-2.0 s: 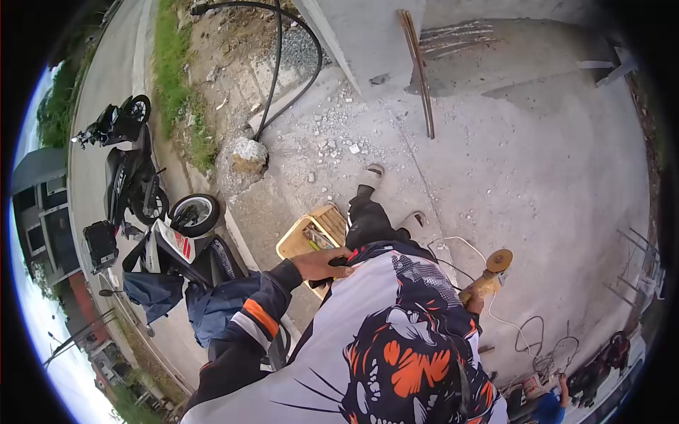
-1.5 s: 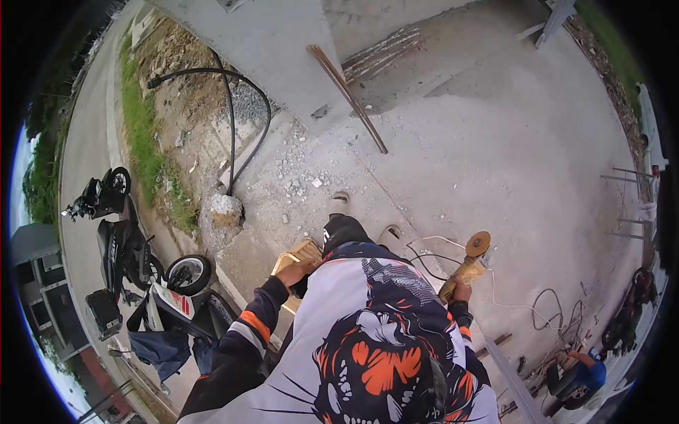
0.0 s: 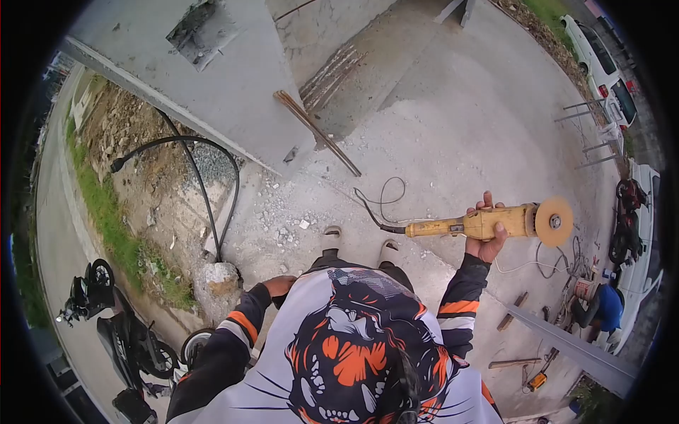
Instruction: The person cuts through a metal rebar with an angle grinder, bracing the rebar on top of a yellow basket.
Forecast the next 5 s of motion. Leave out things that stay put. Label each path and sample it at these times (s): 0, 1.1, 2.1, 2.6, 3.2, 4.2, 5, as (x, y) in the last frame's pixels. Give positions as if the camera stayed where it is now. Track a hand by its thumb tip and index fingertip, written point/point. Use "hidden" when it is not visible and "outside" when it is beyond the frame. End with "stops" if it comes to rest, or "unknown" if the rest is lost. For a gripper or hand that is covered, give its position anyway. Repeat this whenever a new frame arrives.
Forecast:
yellow angle grinder: (490, 224) (531, 241) (533, 220) (531, 214) (524, 216) (504, 214) (498, 222)
black sunglasses: hidden hidden hidden hidden hidden (256, 239) (351, 343)
left hand: (300, 289)/(304, 281) (334, 270)/(334, 263) (342, 266)/(342, 258) (334, 260)/(330, 261) (416, 310)/(416, 288) (242, 270)/(227, 258) (365, 340)/(354, 344)
right hand: (498, 225)/(499, 204) (534, 240)/(534, 225) (534, 221)/(531, 207) (534, 213)/(531, 198) (528, 214)/(524, 200) (510, 212)/(506, 196) (503, 216)/(496, 202)

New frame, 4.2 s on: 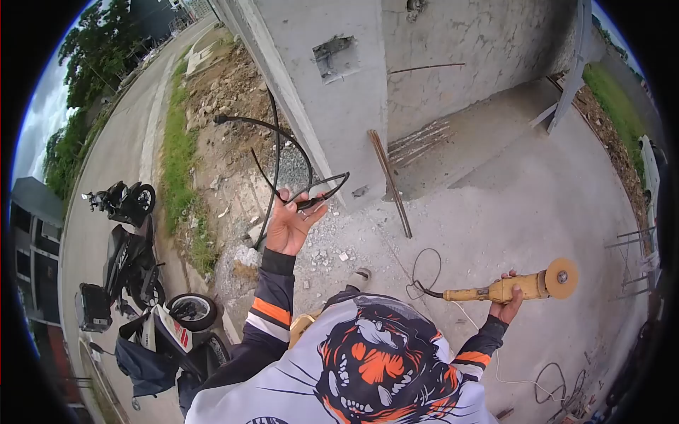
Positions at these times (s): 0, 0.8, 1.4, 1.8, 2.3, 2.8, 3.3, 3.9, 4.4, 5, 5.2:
yellow angle grinder: (511, 288) (504, 294) (510, 295) (513, 293) (501, 289) (497, 280) (493, 283) (490, 290) (501, 284) (496, 291) (502, 293)
black sunglasses: (313, 197) (331, 342) (340, 301) (347, 243) (355, 263) (377, 313) (408, 322) (523, 376) hidden hidden hidden
left hand: (293, 210)/(287, 199) (343, 345)/(333, 344) (333, 307)/(328, 299) (310, 243)/(315, 233) outside (304, 296)/(277, 287) (306, 323)/(307, 305) (215, 385)/(211, 369) outside/(334, 422) outside outside
right hand: (516, 286)/(519, 274) (509, 288)/(508, 276) (517, 290)/(516, 280) (518, 289)/(517, 279) (506, 285)/(507, 274) (497, 278)/(496, 267) (494, 282)/(494, 273) (493, 286)/(492, 276) (493, 285)/(493, 277) (500, 288)/(499, 277) (504, 290)/(503, 279)

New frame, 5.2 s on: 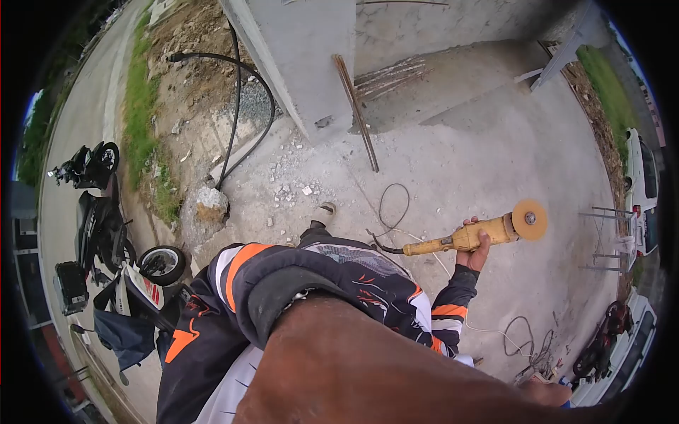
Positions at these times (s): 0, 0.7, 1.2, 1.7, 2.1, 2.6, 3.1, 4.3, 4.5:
yellow angle grinder: (478, 234) (480, 215) (437, 162) (404, 142) (395, 136) (411, 157) (451, 192) (449, 261) (441, 281)
metal rebar: (356, 113) (356, 113) (356, 113) (356, 113) (356, 113) (356, 113) (345, 114) (205, 355) (191, 394)
left hand: outside outside/(619, 281) (416, 162)/(424, 188) (389, 145)/(396, 162) (381, 136)/(384, 156) (373, 127)/(364, 135) (340, 86)/(335, 93) (215, 423)/(212, 412) outside/(213, 416)
right hand: (481, 231)/(479, 220) (489, 206)/(486, 194) (444, 151)/(438, 152) (407, 141)/(400, 145) (383, 146)/(387, 146) (416, 145)/(410, 150) (456, 180)/(453, 184) (438, 267)/(442, 257) (435, 282)/(438, 272)

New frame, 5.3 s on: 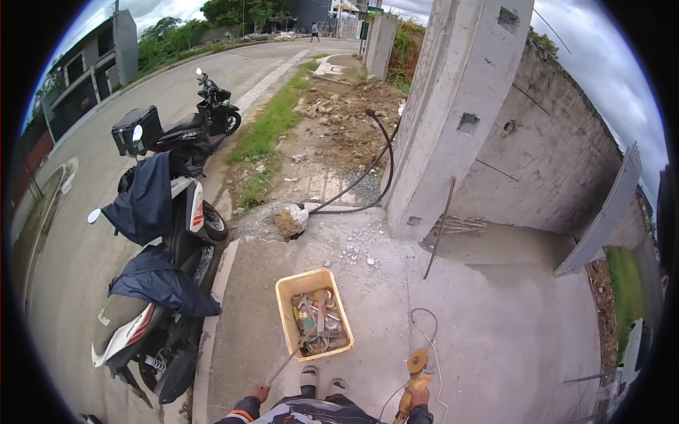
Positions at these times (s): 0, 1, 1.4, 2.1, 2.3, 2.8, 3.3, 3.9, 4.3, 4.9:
yellow angle grinder: (413, 392) (398, 384) (401, 354) (394, 344) (389, 337) (378, 304) (375, 300) (371, 302) stops
metal rebar: (272, 378) (290, 349) (302, 327) (309, 312) stops
left hand: (271, 383)/(269, 389) (292, 344)/(289, 347) (304, 322)/(300, 324) (310, 309)/(304, 311) (316, 305)/(311, 308) stops
right hand: (407, 387)/(412, 382) (393, 380)/(394, 380) (396, 351)/(398, 350) (388, 342)/(390, 341) (382, 334)/(385, 333) (372, 304)/(375, 302) (368, 301)/(373, 299) (364, 301)/(369, 299) stops

